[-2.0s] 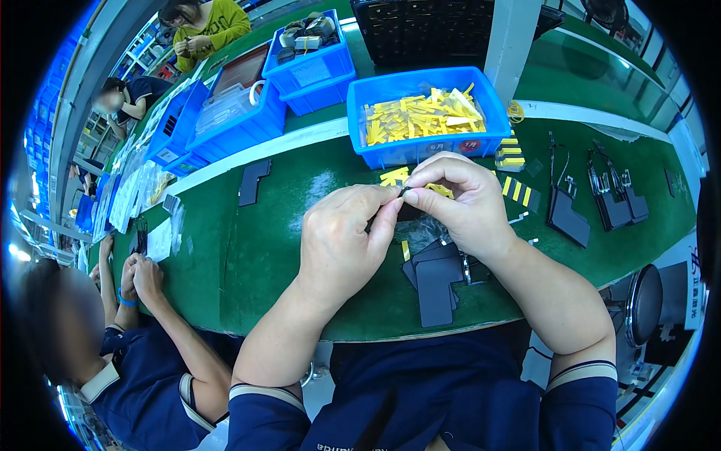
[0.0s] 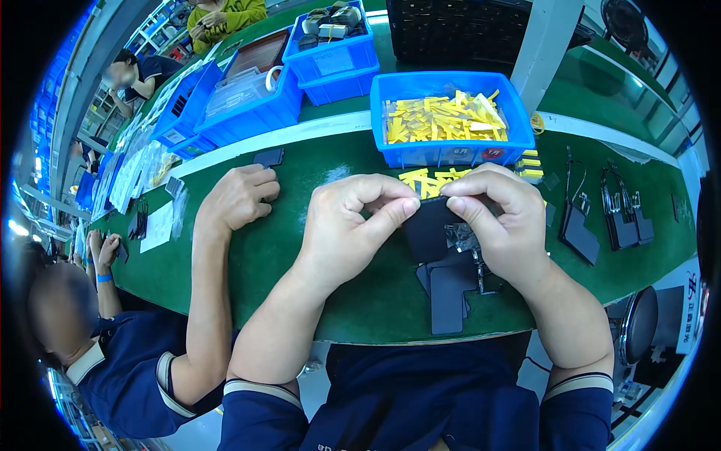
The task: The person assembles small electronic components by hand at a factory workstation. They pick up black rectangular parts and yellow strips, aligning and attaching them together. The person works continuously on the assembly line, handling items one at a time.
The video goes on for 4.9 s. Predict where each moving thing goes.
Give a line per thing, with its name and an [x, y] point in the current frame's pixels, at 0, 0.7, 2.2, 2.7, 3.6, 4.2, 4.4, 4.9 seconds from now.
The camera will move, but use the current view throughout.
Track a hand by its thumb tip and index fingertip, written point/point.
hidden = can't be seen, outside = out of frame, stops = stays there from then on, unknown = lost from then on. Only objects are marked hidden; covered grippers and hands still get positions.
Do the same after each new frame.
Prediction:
left hand: [410, 204]/[408, 200] [410, 211]/[406, 203] [417, 199]/[415, 193] [421, 208]/[412, 205] [415, 210]/[408, 205] [418, 221]/[404, 215] [417, 223]/[409, 214] [417, 227]/[413, 212]

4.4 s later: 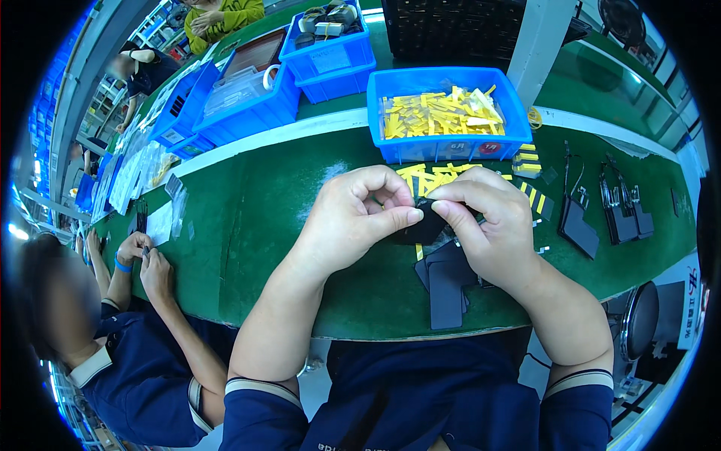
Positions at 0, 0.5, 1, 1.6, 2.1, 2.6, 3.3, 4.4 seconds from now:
left hand: [414, 218]/[405, 209] [414, 222]/[410, 207] [411, 208]/[406, 199] [410, 213]/[401, 208] [414, 213]/[411, 203] [410, 211]/[405, 201] [409, 217]/[405, 202] [413, 198]/[414, 192]
right hand: [441, 205]/[443, 200] [440, 209]/[440, 202] [444, 201]/[446, 194] [441, 206]/[443, 201] [438, 211]/[441, 202] [437, 207]/[437, 200] [438, 205]/[437, 199] [446, 194]/[444, 185]

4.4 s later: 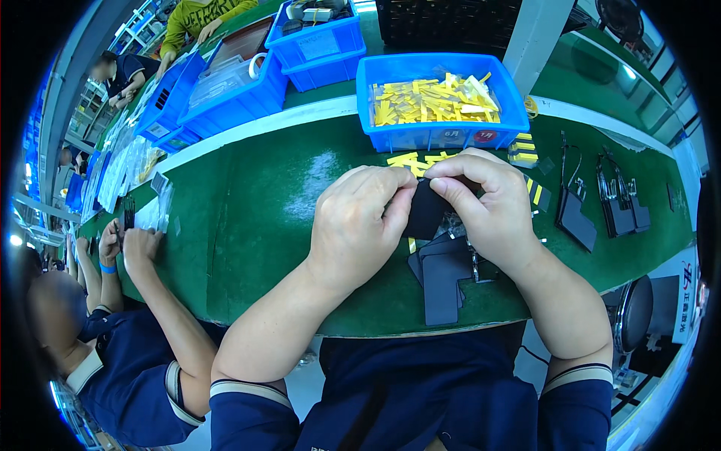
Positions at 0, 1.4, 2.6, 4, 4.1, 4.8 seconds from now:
black L-shaped plastic component: [425, 210] [418, 193] [420, 192] [407, 193] [403, 204] [420, 202]
left hand: [405, 188]/[406, 182] [388, 181]/[386, 165] [395, 186]/[390, 170] [381, 172]/[376, 173] [388, 178]/[384, 178] [411, 194]/[404, 184]
right hand: [440, 184]/[438, 175] [441, 182]/[447, 153] [464, 169]/[459, 159] [445, 185]/[446, 154] [441, 182]/[445, 148] [443, 185]/[441, 175]

